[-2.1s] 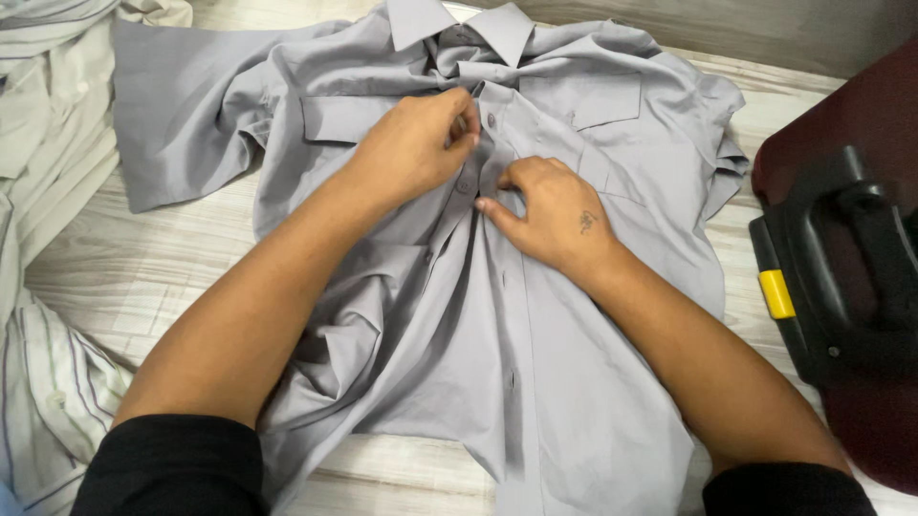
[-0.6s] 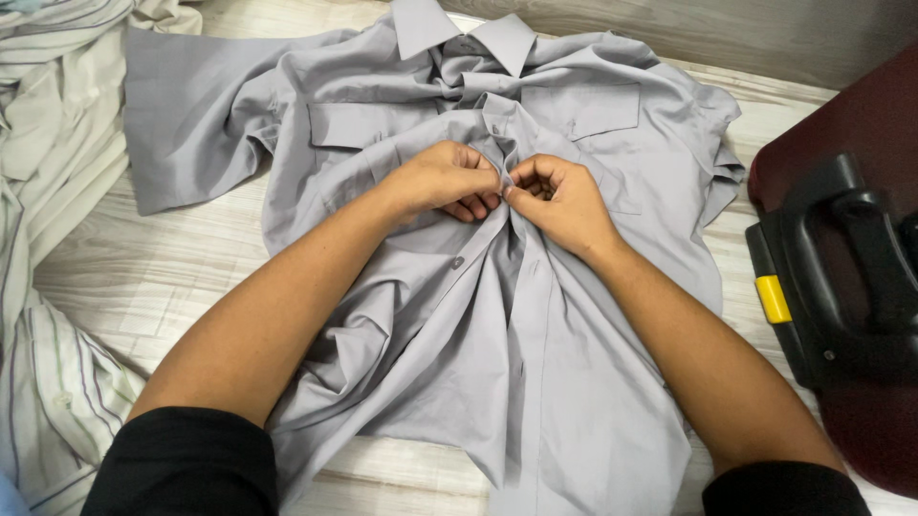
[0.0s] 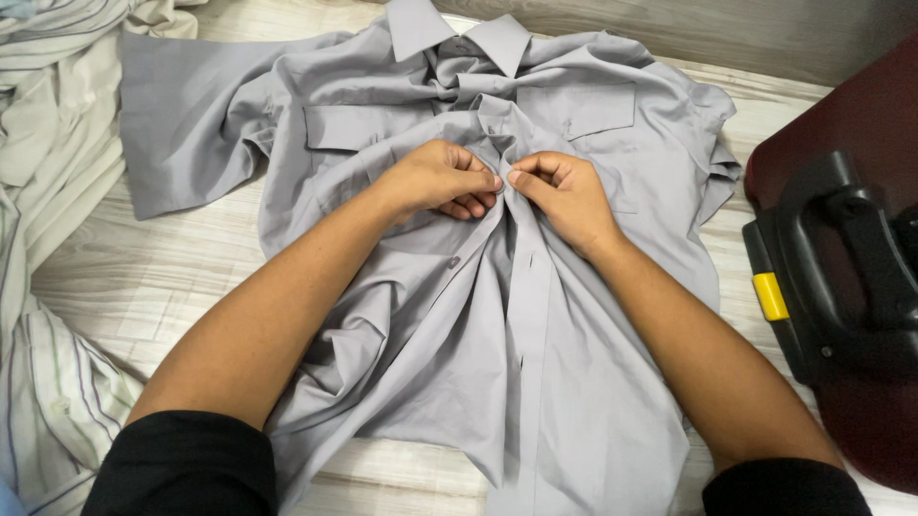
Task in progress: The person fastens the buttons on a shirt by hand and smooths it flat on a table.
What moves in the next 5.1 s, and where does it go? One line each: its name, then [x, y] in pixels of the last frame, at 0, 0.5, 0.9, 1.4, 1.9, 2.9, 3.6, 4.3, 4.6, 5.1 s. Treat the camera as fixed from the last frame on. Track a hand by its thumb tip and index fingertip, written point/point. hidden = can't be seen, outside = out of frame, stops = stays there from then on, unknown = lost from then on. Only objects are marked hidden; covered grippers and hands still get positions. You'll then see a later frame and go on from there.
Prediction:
gray short-sleeved button-up shirt: [495, 239] [494, 239] [490, 238] [491, 240] [491, 240] [508, 155] [516, 89] [502, 77] [531, 95] [538, 121]
left hand: [499, 182]/[493, 194] [487, 183]/[490, 191] [489, 190]/[489, 192] [491, 190]/[490, 184] [487, 192]/[487, 154] [516, 142]/[513, 88] [490, 141]/[499, 104] [480, 167]/[475, 108] [460, 161]/[456, 118] [426, 208]/[416, 153]
right hand: [514, 177]/[508, 177] [506, 196]/[499, 181] [493, 204]/[497, 180] [503, 196]/[504, 182] [505, 202]/[503, 182] [526, 124]/[529, 81] [533, 66]/[539, 36] [534, 144]/[535, 87] [620, 261]/[584, 225] [584, 296]/[589, 272]

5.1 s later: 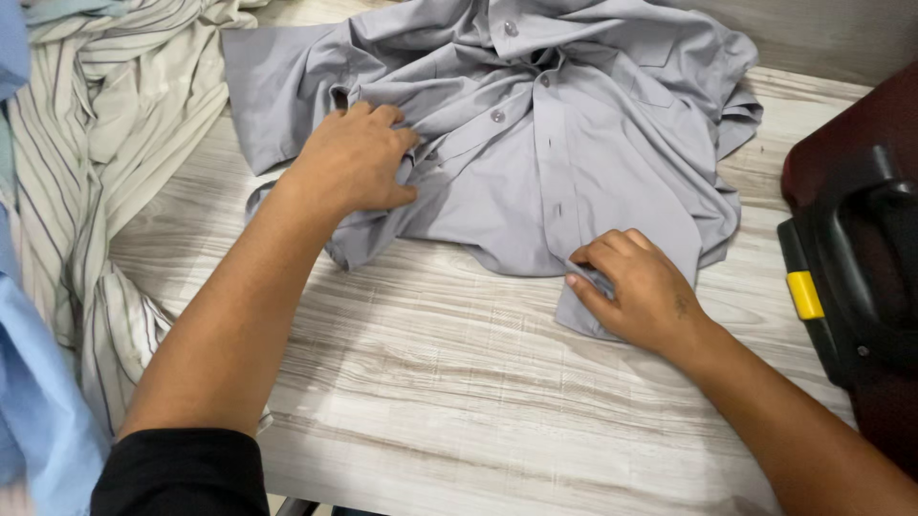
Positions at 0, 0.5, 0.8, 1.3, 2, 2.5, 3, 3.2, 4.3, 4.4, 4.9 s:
gray short-sleeved button-up shirt: [524, 118] [521, 119] [520, 112] [515, 112] [523, 130] [527, 151] [523, 163] [519, 165] [508, 173] stops
left hand: [417, 203]/[408, 149] [402, 165]/[397, 157] [352, 151]/[376, 132] [383, 193]/[378, 172] [518, 281]/[519, 256] [516, 309]/[509, 306] [508, 255]/[497, 225] [508, 256]/[495, 225] [493, 205]/[501, 192] [491, 205]/[506, 192] [503, 208]/[494, 199]
right hand: [566, 290]/[573, 266] [582, 262]/[585, 258] [577, 262]/[581, 254] [573, 263]/[578, 251] [655, 231]/[655, 226] [567, 287]/[565, 266] [552, 267]/[561, 257] [528, 210]/[545, 203] [508, 218]/[531, 197] [505, 219]/[530, 196] [534, 193]/[537, 195]

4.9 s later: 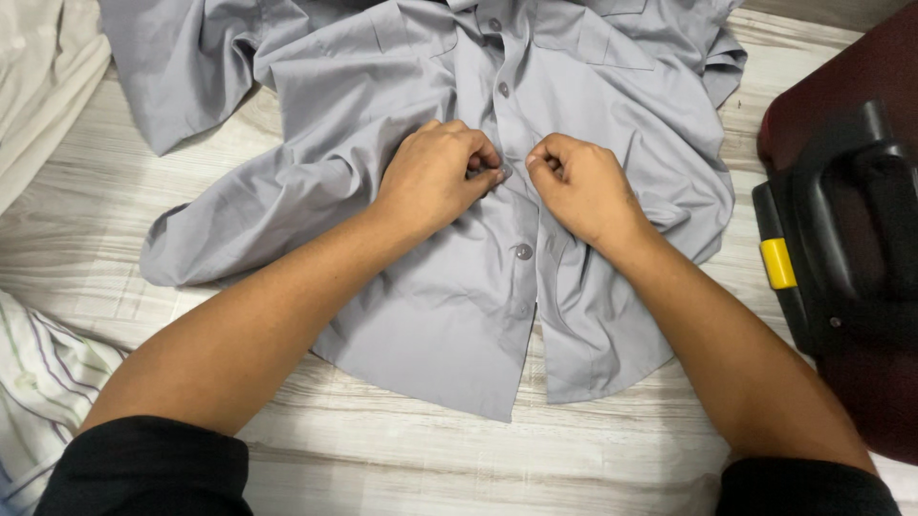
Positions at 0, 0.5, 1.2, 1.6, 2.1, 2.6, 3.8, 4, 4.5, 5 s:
gray short-sleeved button-up shirt: [505, 143] [510, 136] [514, 128] [512, 125] [511, 127] [509, 132] [512, 125] [486, 106] stops
left hand: [499, 180]/[488, 169] [500, 167]/[496, 161] [504, 155]/[511, 148] [502, 150]/[502, 142] [500, 152]/[506, 146] [505, 164]/[505, 157] [499, 143]/[496, 127] [472, 136]/[471, 93] [504, 158]/[487, 157] [493, 188]/[478, 178]
right hand: [532, 162]/[534, 164] [540, 155]/[532, 164] [544, 151]/[532, 154] [536, 160]/[530, 151] [527, 172]/[521, 153] [515, 178]/[526, 154] [541, 163]/[539, 116] [514, 195]/[518, 167] [510, 197]/[530, 177] [547, 171]/[532, 158]

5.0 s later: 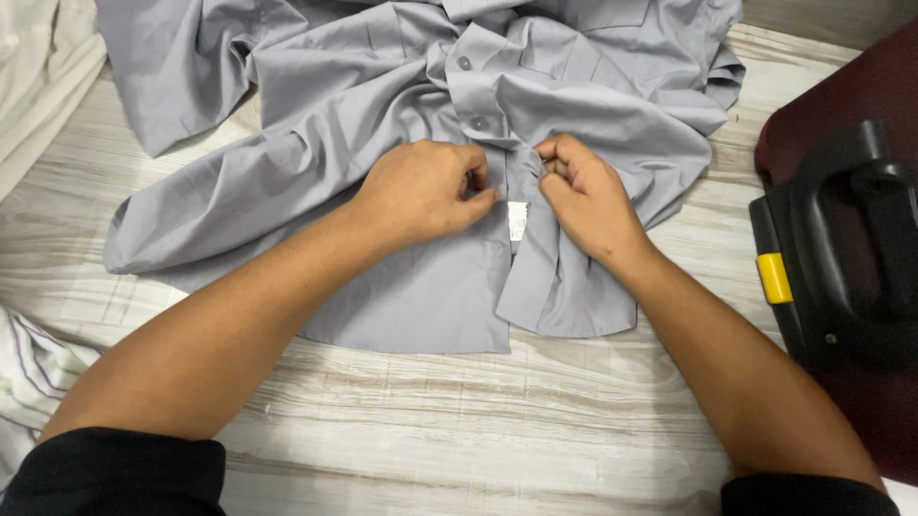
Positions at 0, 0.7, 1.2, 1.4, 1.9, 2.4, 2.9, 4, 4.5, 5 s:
gray short-sleeved button-up shirt: [485, 120] [484, 117] [483, 118] [483, 119] [482, 120] [490, 121] [496, 113] [493, 96] [481, 247] [459, 302]
left hand: [487, 197]/[472, 186] [510, 194]/[500, 192] [505, 188]/[498, 189] [496, 189]/[496, 187] [502, 183]/[484, 195] [495, 180]/[483, 148] [497, 177]/[492, 134] [506, 168]/[504, 126] [498, 424]/[496, 352] [563, 168]/[575, 112]
right hand: [541, 180]/[527, 167] [542, 176]/[531, 176] [533, 185]/[521, 181] [514, 202]/[519, 185] [501, 204]/[519, 183] [502, 203]/[512, 177] [504, 194]/[514, 176] [513, 186]/[521, 134] [519, 468]/[512, 375] [581, 152]/[582, 135]

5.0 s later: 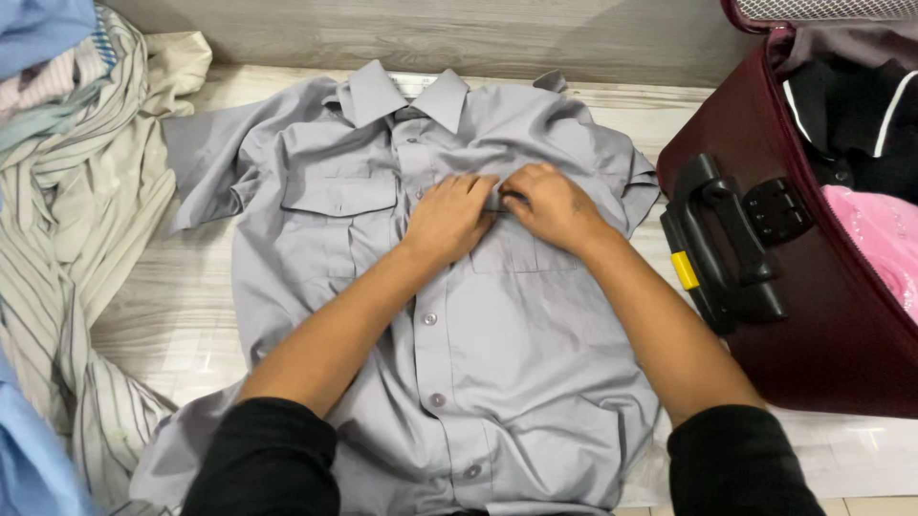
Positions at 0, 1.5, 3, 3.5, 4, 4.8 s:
gray short-sleeved button-up shirt: [438, 322] [438, 301] stops
left hand: [494, 217]/[493, 180] [486, 182]/[486, 177] [493, 201]/[491, 193] [496, 200]/[496, 194] [492, 203]/[498, 197] [489, 190]/[491, 189]
right hand: [506, 205]/[505, 194] [504, 220]/[503, 202] [508, 197]/[512, 186] [507, 201]/[511, 190] [504, 204]/[508, 195] [499, 225]/[499, 209]

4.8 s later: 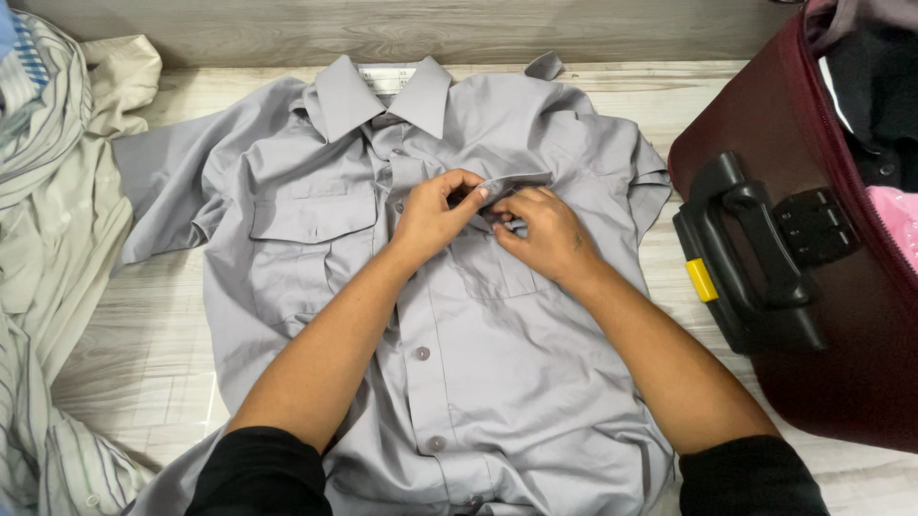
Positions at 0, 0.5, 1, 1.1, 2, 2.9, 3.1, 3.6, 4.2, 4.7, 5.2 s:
left hand: [484, 192]/[486, 189] [492, 203]/[495, 196] [488, 200]/[492, 195] [489, 200]/[492, 196] [490, 207]/[491, 202] [488, 207]/[493, 201] [488, 208]/[494, 201] [492, 208]/[498, 204] [488, 206]/[491, 201] [491, 214]/[500, 208] [493, 215]/[496, 211]
right hand: [498, 230]/[497, 212] [507, 205]/[507, 198] [505, 207]/[506, 195] [504, 205]/[507, 196] [502, 206]/[512, 193] [502, 213]/[495, 200] [502, 209]/[495, 203] [508, 211]/[500, 204] [506, 212]/[503, 200] [506, 220]/[508, 214] [509, 217]/[512, 220]

